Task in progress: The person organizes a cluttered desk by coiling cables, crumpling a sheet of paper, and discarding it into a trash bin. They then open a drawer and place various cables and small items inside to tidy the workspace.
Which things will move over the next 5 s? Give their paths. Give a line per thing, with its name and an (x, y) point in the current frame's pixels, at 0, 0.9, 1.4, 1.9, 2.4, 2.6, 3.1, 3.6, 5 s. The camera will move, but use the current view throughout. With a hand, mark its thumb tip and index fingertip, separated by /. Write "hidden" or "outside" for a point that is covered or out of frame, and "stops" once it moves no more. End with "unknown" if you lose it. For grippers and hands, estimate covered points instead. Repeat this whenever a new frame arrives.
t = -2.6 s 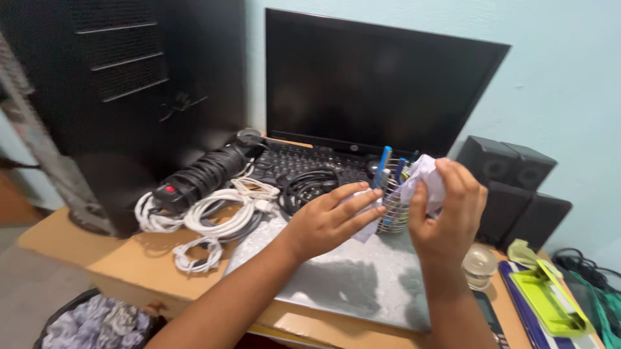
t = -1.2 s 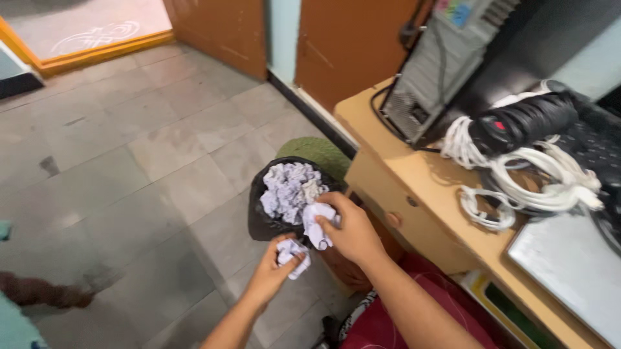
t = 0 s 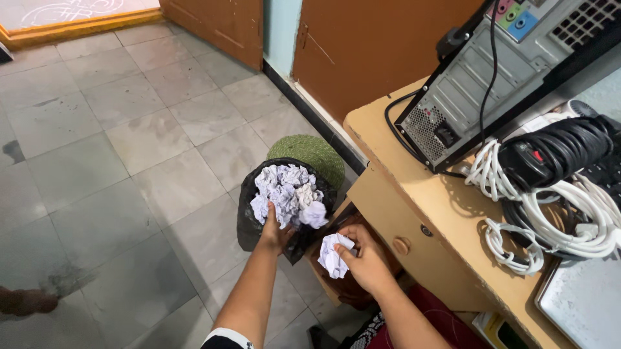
crumpled white paper ball: (335, 255) (299, 213) (291, 207) (287, 215) hidden hidden hidden hidden hidden
left hand: (269, 202)/(273, 215) (298, 219)/(295, 216) (294, 206)/(278, 206) (299, 214)/(277, 203) (411, 236)/(370, 184) (568, 297)/(536, 210) outside outside outside
right hand: (337, 247)/(341, 235) (341, 236)/(346, 223) (343, 239)/(340, 224) (335, 256)/(330, 233) (448, 302)/(461, 262) outside unknown

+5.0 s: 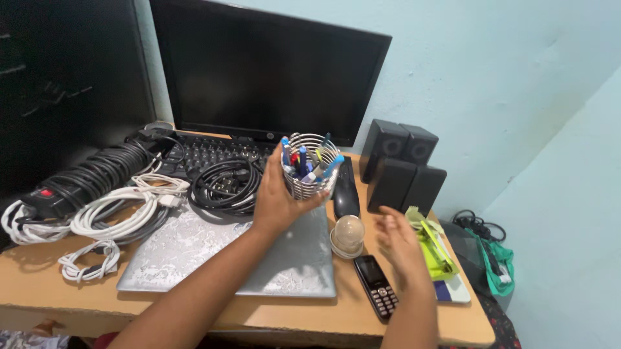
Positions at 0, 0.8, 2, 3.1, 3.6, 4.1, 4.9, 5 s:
wire pen holder with pens: (310, 170) (418, 212) (402, 215) (407, 220) (407, 233) (406, 235) (401, 228) (403, 228)
lime green plastic tray: (435, 250) (436, 254) (434, 245) (450, 265) stops
blue and white flat case: (444, 277) (444, 277) (425, 270) (450, 282) stops
pale yellow folded paper: (415, 216) hidden hidden hidden hidden hidden (449, 188) (442, 188)
left hand: (329, 196)/(283, 141) (425, 240)/(392, 180) (416, 239)/(373, 183) (415, 255)/(377, 187) (421, 261)/(393, 208) (420, 262)/(394, 212) (419, 252)/(380, 191) (421, 250)/(382, 188)
right hand: (392, 219)/(384, 212) (441, 258)/(450, 248) (410, 271)/(451, 231) (413, 230)/(409, 224) (417, 232)/(418, 230) (412, 226)/(415, 233) (448, 202)/(456, 179) (446, 200)/(447, 182)

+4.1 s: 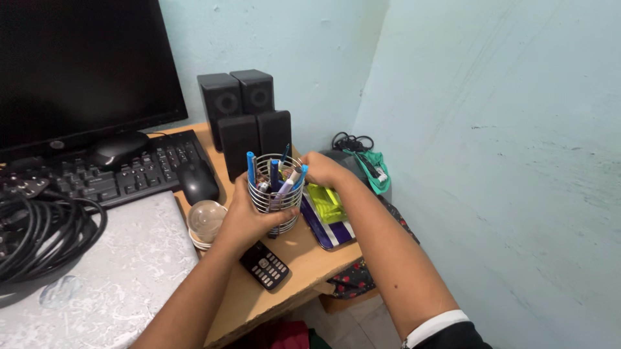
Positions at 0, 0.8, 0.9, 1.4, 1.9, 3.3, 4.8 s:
pale yellow folded paper: hidden (293, 124) (282, 129) (254, 174) (271, 166) stops
coiled black cable: (41, 236) (41, 236) (41, 236) (41, 236) (41, 236) (41, 236) (51, 228)
left hand: (295, 212)/(257, 171) (293, 202)/(230, 156) (293, 200)/(229, 152) (288, 197)/(226, 146) (284, 195)/(241, 149) (286, 199)/(242, 146) (107, 256)/(34, 204)
right hand: (288, 174)/(296, 178) (300, 141)/(300, 113) (294, 140)/(287, 121) (270, 176)/(259, 168) (286, 240)/(279, 231) (333, 220)/(340, 191) (243, 285)/(231, 261)

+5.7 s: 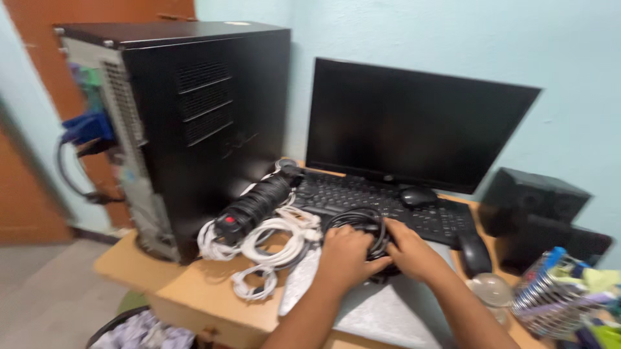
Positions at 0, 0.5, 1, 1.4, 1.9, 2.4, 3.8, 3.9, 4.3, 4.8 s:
wooden drawer: (209, 328) (209, 328) (202, 329) (202, 343) outside stops
small coiled white cable: (254, 283) (254, 283) (254, 283) (254, 283) (252, 279) outside (201, 319) (211, 305) (196, 323) (220, 322)
left hand: (390, 262)/(370, 249) (307, 293)/(302, 279) (217, 342)/(212, 328) outside outside (150, 314)/(154, 290) (177, 330)/(174, 335) outside outside outside
right hand: (388, 243)/(385, 217) (380, 232)/(381, 215) outside outside (236, 339)/(235, 316) outside outside/(185, 318) (220, 335)/(203, 310) outside/(189, 348) outside/(181, 335)

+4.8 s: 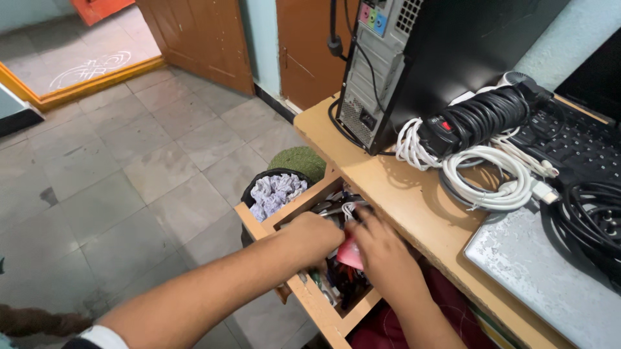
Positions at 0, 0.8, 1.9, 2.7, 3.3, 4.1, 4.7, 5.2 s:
red Jio card packet: (350, 250) (315, 272) (346, 292) (346, 292) (346, 292) (346, 292) (346, 292) (314, 273)
peach artificial flower with green stem: (328, 249) (330, 222) (335, 201) (330, 189) (328, 181) (333, 188) (331, 201) (339, 226)
dark blue tool with metal tip: hidden hidden (329, 234) (321, 237) (552, 262) (591, 295) (599, 279) (599, 279)
left hand: (320, 262)/(325, 247) (328, 218)/(331, 218) (320, 179)/(327, 182) (304, 169)/(310, 167) (300, 164)/(307, 164) (311, 169)/(316, 167) (312, 174)/(318, 176) (325, 199)/(331, 203)
right hand: (359, 240)/(353, 219) (327, 272)/(328, 252) (330, 252)/(337, 237) (330, 244)/(317, 233) (527, 279)/(557, 242) (592, 306)/(620, 266) (574, 285)/outside (333, 284)/(321, 267)

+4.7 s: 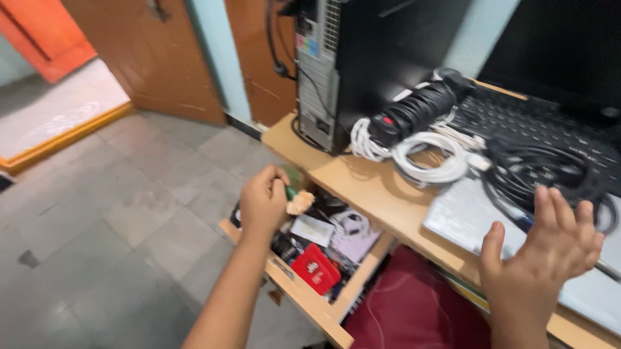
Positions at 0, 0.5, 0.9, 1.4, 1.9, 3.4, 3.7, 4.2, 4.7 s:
red Jio card packet: (316, 269) (294, 268) (317, 239) (324, 243) stops
peach artificial flower with green stem: (298, 201) (311, 224) (310, 217) (305, 210) (300, 217) (300, 217) (300, 217) (300, 217) hidden
slim pen with light blue cap: hidden hidden hidden hidden hidden (336, 233) (327, 236) (442, 199) (558, 235)
left hand: (278, 180)/(283, 181) (294, 201)/(301, 204) (301, 203)/(306, 195) (297, 197)/(304, 191) (292, 200)/(298, 194) (286, 191)/(290, 186) (289, 194)/(293, 188) (292, 197)/(295, 190) (307, 241)/(311, 232)
right hand: (493, 229)/(534, 195) (313, 276)/(301, 263) (323, 242)/(319, 224) (305, 273)/(302, 272) (305, 269)/(305, 266) (345, 224)/(337, 227) (335, 228)/(330, 229) (436, 212)/(439, 199) (532, 221)/(538, 210)

